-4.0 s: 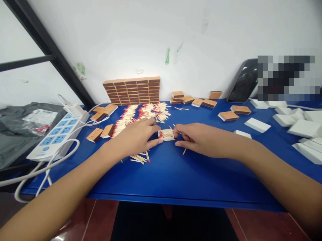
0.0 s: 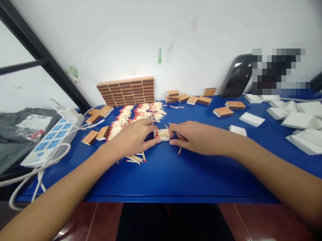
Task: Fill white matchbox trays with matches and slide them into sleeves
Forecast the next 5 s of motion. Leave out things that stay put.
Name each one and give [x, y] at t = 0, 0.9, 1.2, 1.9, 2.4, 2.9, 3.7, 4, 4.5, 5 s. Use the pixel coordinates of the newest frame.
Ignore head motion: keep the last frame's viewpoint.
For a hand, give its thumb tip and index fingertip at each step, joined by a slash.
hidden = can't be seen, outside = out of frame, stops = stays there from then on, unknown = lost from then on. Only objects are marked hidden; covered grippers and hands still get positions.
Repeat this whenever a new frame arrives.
right hand: [171, 143]/[175, 141] [171, 143]/[175, 142] [171, 143]/[174, 141] [171, 143]/[175, 142] [171, 144]/[175, 142] [172, 143]/[175, 142] [175, 147]/[175, 143] [178, 152]/[174, 145] [168, 149]/[178, 150] [169, 147]/[175, 143]

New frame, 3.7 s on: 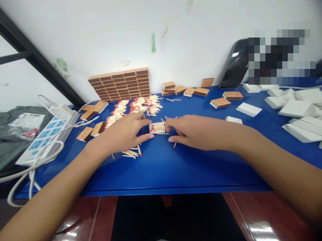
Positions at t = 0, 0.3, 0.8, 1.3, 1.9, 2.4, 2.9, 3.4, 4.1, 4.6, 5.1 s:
red-tipped wooden match: [175, 145] [175, 145] [175, 145] [175, 145] [175, 145] [175, 145] [175, 145] [175, 145] [161, 128] hidden hidden
red-tipped wooden match: [162, 134] [162, 134] [159, 138] [161, 136] [161, 132] [164, 122] [162, 124] hidden hidden hidden hidden
right hand: [170, 139]/[171, 136] [174, 145]/[170, 138] [164, 142]/[173, 143] [165, 140]/[171, 136] [167, 132]/[171, 135] [167, 122]/[171, 126] [166, 123]/[167, 123] [166, 125]/[167, 125] [164, 126]/[167, 129] [174, 119]/[165, 119] [168, 120]/[171, 123]

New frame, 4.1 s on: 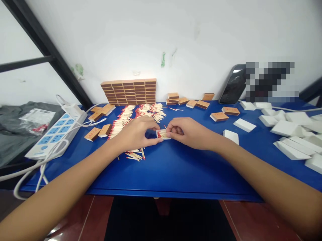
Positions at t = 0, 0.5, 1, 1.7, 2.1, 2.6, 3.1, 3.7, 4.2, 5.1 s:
red-tipped wooden match: [175, 128] [175, 128] [170, 128] [167, 133] hidden hidden hidden hidden hidden hidden
left hand: [163, 140]/[159, 134] [162, 142]/[158, 137] [161, 143]/[157, 137] [163, 143]/[159, 136] [163, 147]/[157, 140] [161, 144]/[157, 137] stops
right hand: [168, 133]/[170, 136] [177, 127]/[168, 127] [172, 127]/[174, 130] [172, 128]/[171, 132] [167, 131]/[172, 131] [169, 130]/[171, 132] [170, 130]/[173, 133] [166, 135]/[167, 136] [168, 135]/[170, 137] [166, 136]/[170, 138]

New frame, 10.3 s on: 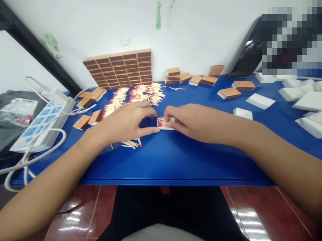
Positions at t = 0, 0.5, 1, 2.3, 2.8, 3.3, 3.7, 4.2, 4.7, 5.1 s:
left hand: [160, 130]/[156, 120] [157, 130]/[156, 118] [155, 131]/[155, 117] [154, 131]/[154, 116] [154, 132]/[154, 119] [153, 133]/[153, 119] [153, 132]/[153, 118] [158, 129]/[157, 120] [162, 132]/[159, 122] [164, 130]/[156, 125]
right hand: [168, 122]/[169, 124] [169, 124]/[169, 124] [171, 125]/[172, 126] [172, 126]/[174, 126] [172, 127]/[174, 127] [173, 128]/[174, 127] [175, 128]/[175, 126] [170, 125]/[172, 125] [167, 122]/[173, 124] [165, 122]/[169, 124]

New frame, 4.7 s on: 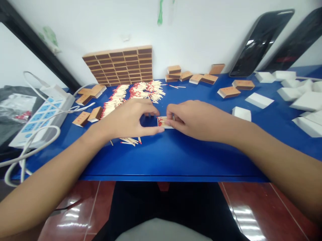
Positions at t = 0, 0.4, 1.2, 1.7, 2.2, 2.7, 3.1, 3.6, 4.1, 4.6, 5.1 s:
white matchbox tray with matches: [166, 123] [164, 123] [162, 120] [161, 120] [162, 121] [160, 120] stops
left hand: [162, 130]/[159, 121] [164, 128]/[156, 123] [162, 127]/[153, 121] [160, 126]/[153, 121] [160, 126]/[153, 121] [158, 126]/[151, 120] [158, 125]/[152, 119] [158, 126]/[152, 119] [157, 125]/[153, 118] stops
right hand: [167, 121]/[172, 123] [165, 121]/[169, 123] [166, 118]/[170, 122] [168, 123]/[171, 125] [168, 116]/[167, 121] [166, 119]/[167, 124] [166, 121]/[168, 125] [165, 123]/[168, 127] [166, 124]/[168, 126] [168, 131]/[166, 125] [172, 139]/[166, 128]

